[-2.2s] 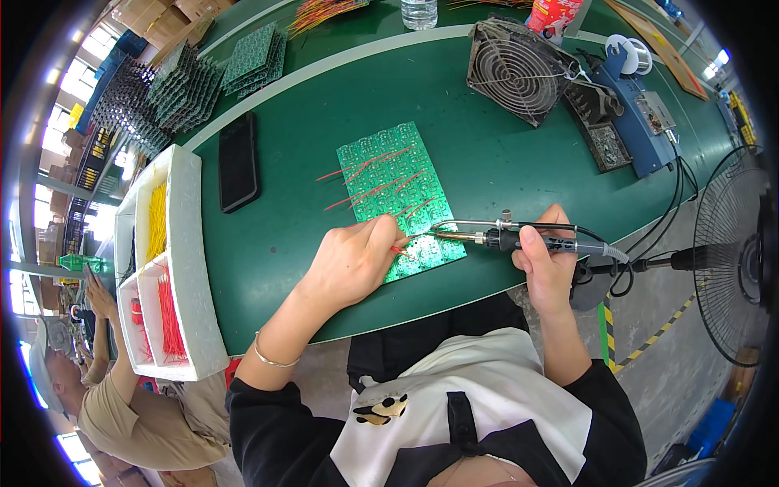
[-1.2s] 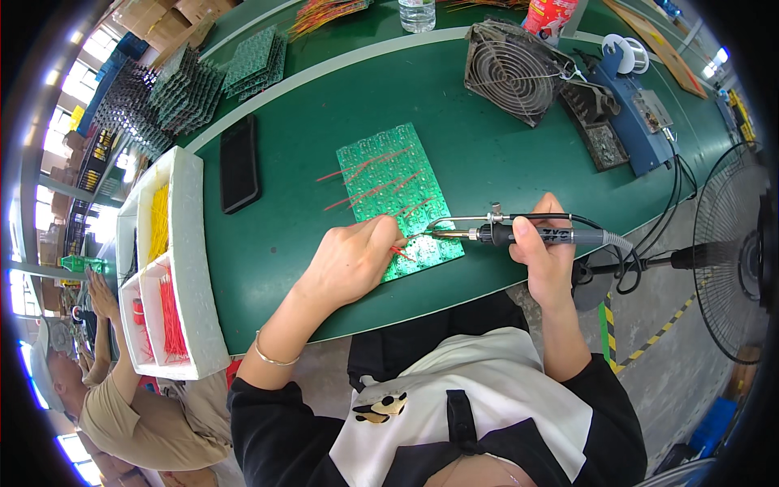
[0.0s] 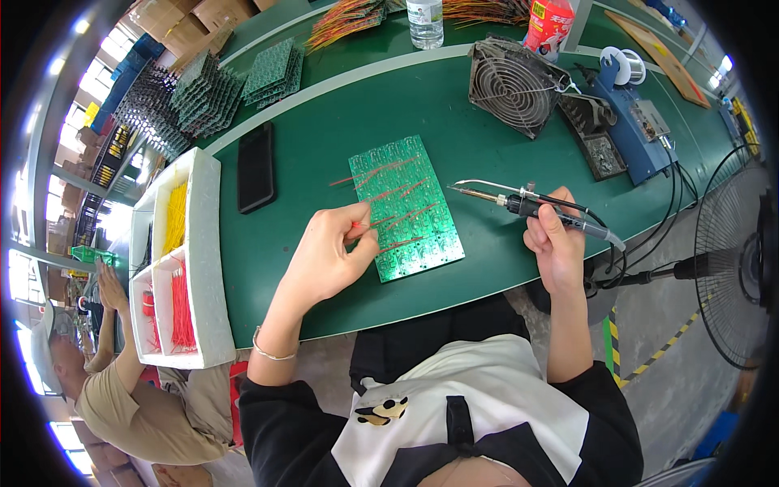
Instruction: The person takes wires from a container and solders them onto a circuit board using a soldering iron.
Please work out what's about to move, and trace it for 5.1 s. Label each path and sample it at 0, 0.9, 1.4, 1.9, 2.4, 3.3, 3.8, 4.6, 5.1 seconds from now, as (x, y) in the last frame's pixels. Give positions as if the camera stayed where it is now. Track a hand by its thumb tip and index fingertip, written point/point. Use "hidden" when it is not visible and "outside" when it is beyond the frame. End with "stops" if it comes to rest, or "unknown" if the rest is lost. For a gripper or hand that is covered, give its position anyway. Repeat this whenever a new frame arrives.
soldering iron: (532, 208) (531, 226) (528, 237) (527, 228) (539, 231) (526, 238) (532, 235) (532, 223) (492, 236)
small bunch of red wires: (372, 226) (431, 223) (427, 231) (429, 237) (428, 236) (427, 237) (427, 236) (417, 264) (385, 248)
left hand: (365, 235)/(354, 238) (420, 224)/(413, 222) (414, 236)/(408, 233) (411, 240)/(405, 240) (413, 240)/(404, 240) (410, 239)/(402, 240) (411, 239)/(403, 240) (409, 271)/(396, 274) (374, 259)/(369, 261)
right hand: (545, 205)/(550, 212) (541, 218)/(552, 228) (538, 227)/(551, 237) (537, 227)/(546, 230) (553, 225)/(549, 222) (541, 229)/(540, 232) (549, 226)/(546, 231) (550, 216)/(543, 216) (507, 228)/(508, 229)

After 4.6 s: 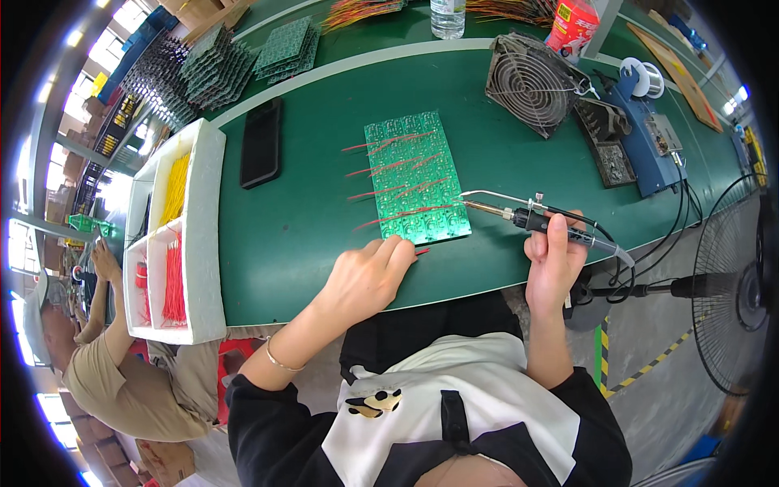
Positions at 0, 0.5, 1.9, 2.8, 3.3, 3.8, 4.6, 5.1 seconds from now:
soldering iron: (539, 223) (498, 232) (493, 244) (492, 243) (491, 243) (494, 242) (517, 237) (531, 236)
small bunch of red wires: (420, 253) (389, 234) (390, 244) (391, 242) (391, 244) (391, 244) (378, 240) (415, 243)
left hand: (411, 259)/(397, 262) (377, 244)/(371, 246) (377, 248)/(371, 254) (375, 248)/(372, 254) (377, 250)/(373, 255) (377, 248)/(373, 254) (366, 249)/(362, 253) (404, 250)/(395, 253)
right hand: (558, 218)/(551, 217) (515, 225)/(515, 227) (509, 231)/(511, 238) (507, 231)/(509, 238) (506, 232)/(511, 239) (509, 230)/(511, 239) (536, 227)/(531, 232) (549, 227)/(545, 232)

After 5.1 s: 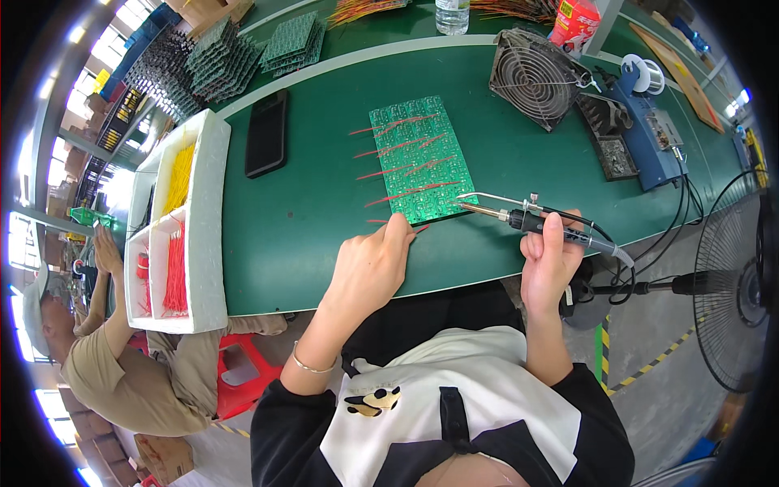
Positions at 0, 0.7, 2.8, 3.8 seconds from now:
soldering iron: (536, 224) (518, 225) (517, 226) (545, 225)
small bunch of red wires: (420, 230) (419, 225) (419, 229) (438, 222)
left hand: (410, 237)/(400, 240) (405, 237)/(401, 240) (407, 241)/(403, 243) (430, 230)/(427, 235)
right hand: (553, 215)/(549, 221) (535, 214)/(535, 222) (533, 214)/(534, 224) (563, 219)/(560, 224)

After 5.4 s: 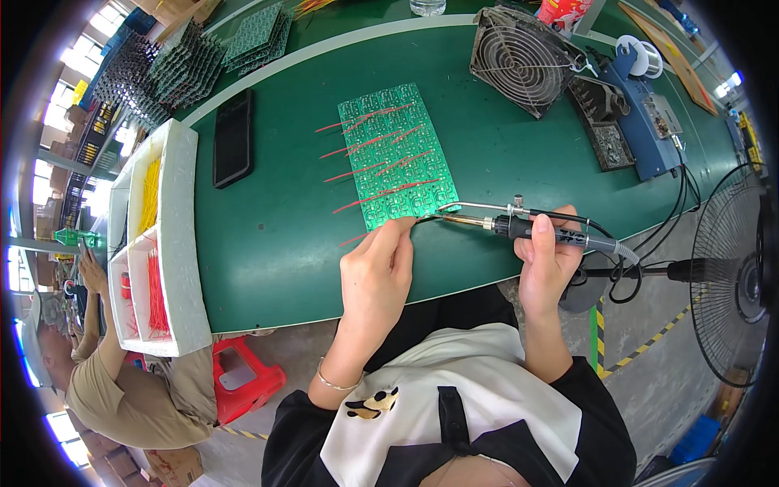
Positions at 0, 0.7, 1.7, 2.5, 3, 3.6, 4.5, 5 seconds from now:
soldering iron: (523, 229) (522, 229) (518, 231) (576, 211) (560, 214) (554, 218) (544, 222) (537, 226)
small bunch of red wires: (417, 220) (418, 220) (417, 220) hidden hidden (450, 218) (440, 212) (440, 212)
left hand: (404, 234)/(410, 224) (402, 229)/(410, 224) (403, 234)/(407, 227) (377, 293)/(393, 273) (392, 305)/(414, 272) (436, 221)/(432, 222) (427, 219)/(431, 214) (423, 221)/(430, 215)
right hand: (541, 217)/(540, 226) (539, 217)/(539, 225) (532, 222)/(536, 230) (597, 203)/(584, 206) (581, 205)/(574, 212) (573, 210)/(568, 217) (564, 212)/(561, 221) (559, 214)/(554, 226)

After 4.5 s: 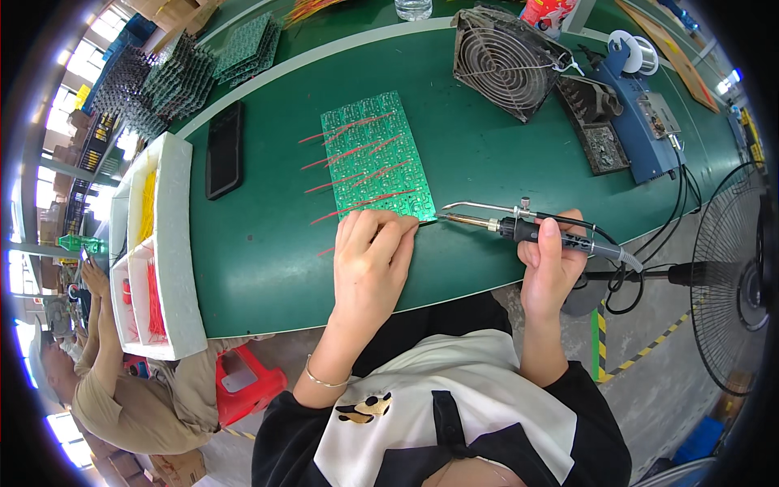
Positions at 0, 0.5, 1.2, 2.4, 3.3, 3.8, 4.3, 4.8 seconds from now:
soldering iron: (528, 231) (520, 235) (520, 236) (521, 237) (556, 211) (461, 81) (480, 95) (472, 95)
small bunch of black wires: hidden hidden hidden hidden hidden (45, 334) (112, 237) (137, 213)
left hand: (407, 229)/(411, 225) (404, 231)/(409, 226) (407, 228)/(411, 224) (409, 229)/(412, 223) (414, 234)/(414, 216) outside (59, 275)/(56, 262) (144, 223)/(141, 224)
right hand: (548, 221)/(546, 229) (543, 223)/(539, 234) (544, 225)/(541, 236) (543, 225)/(541, 237) (583, 198)/(567, 203) (476, 73)/(469, 78) (490, 83)/(488, 92) (485, 84)/(481, 92)

